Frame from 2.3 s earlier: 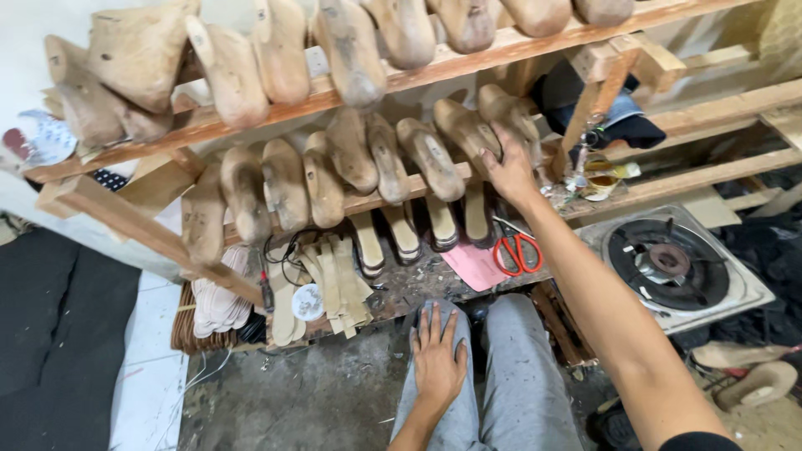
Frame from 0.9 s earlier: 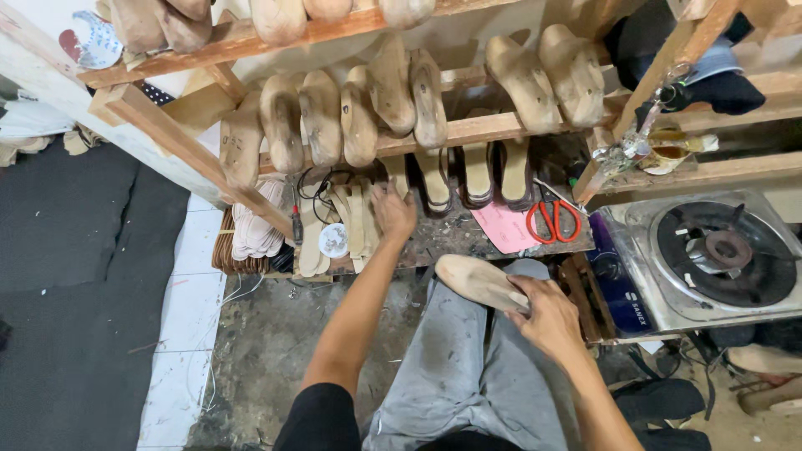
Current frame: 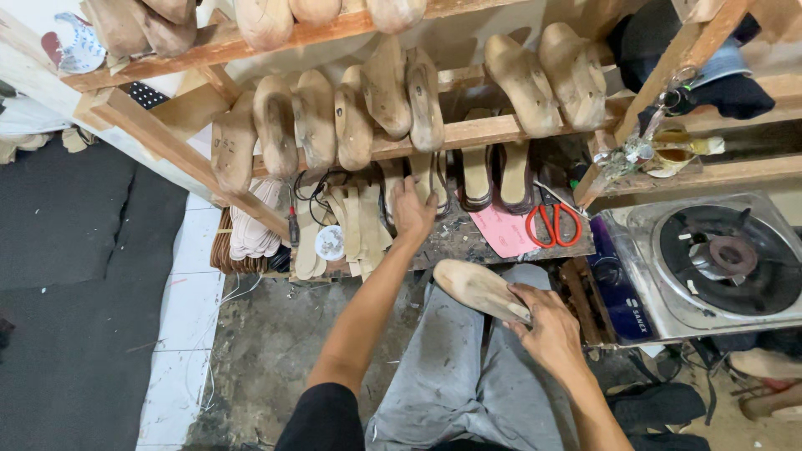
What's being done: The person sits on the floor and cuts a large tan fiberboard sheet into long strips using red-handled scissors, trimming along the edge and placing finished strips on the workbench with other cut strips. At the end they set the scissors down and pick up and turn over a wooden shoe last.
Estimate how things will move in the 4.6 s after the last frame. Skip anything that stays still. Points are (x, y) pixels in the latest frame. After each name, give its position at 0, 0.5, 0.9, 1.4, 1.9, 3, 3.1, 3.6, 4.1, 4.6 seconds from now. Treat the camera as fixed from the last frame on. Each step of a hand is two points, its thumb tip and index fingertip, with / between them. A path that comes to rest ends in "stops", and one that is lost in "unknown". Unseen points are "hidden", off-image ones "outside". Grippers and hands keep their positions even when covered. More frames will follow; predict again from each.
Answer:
tan fiberboard insole piece: (393, 179) (400, 176) (394, 178) (391, 177) (326, 186) (298, 203) stops
tan fiberboard insole piece: hidden hidden hidden hidden (390, 187) (389, 177) (390, 175) (326, 181) (299, 185) (311, 196)
left hand: (436, 190)/(417, 173) (418, 189)/(400, 175) (435, 192)/(419, 176) (425, 194)/(408, 179) (345, 193)/(323, 187) (392, 182)/(375, 167) (407, 188)/(380, 173) (340, 182)/(318, 174) (310, 194)/(299, 185) (403, 177)/(374, 167)

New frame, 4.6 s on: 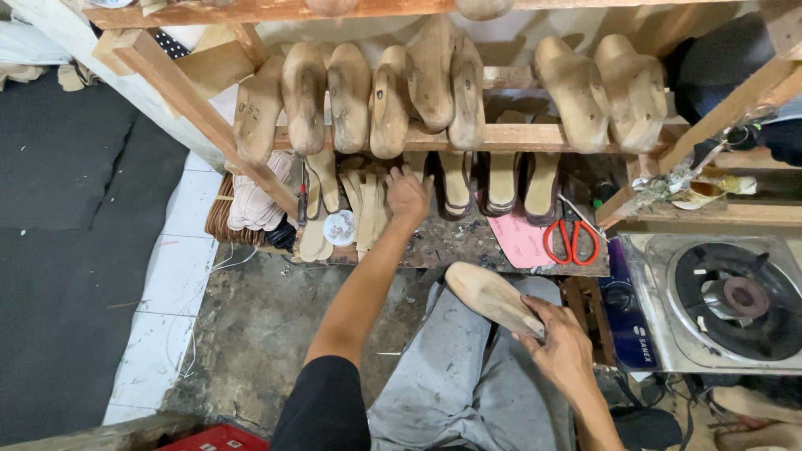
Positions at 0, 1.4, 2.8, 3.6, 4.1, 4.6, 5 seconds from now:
wooden shoe last: (494, 299) (520, 305) (557, 321) (546, 316) (543, 324) (542, 332) (539, 320)
dark brown shoe sole: (417, 179) (420, 274) (512, 294) (512, 282) (513, 281) (514, 282) hidden
left hand: (433, 173)/(404, 158) (450, 300)/(443, 263) (501, 272)/(539, 262) (544, 322)/(553, 282) (546, 335)/(569, 297) (546, 348)/(574, 303) (538, 321)/(563, 297)
right hand: (517, 337)/(527, 297) (531, 351)/(546, 314) (550, 368)/(564, 340) (530, 369)/(566, 341) (523, 377)/(559, 352) (522, 384)/(561, 357) (521, 378)/(556, 346)

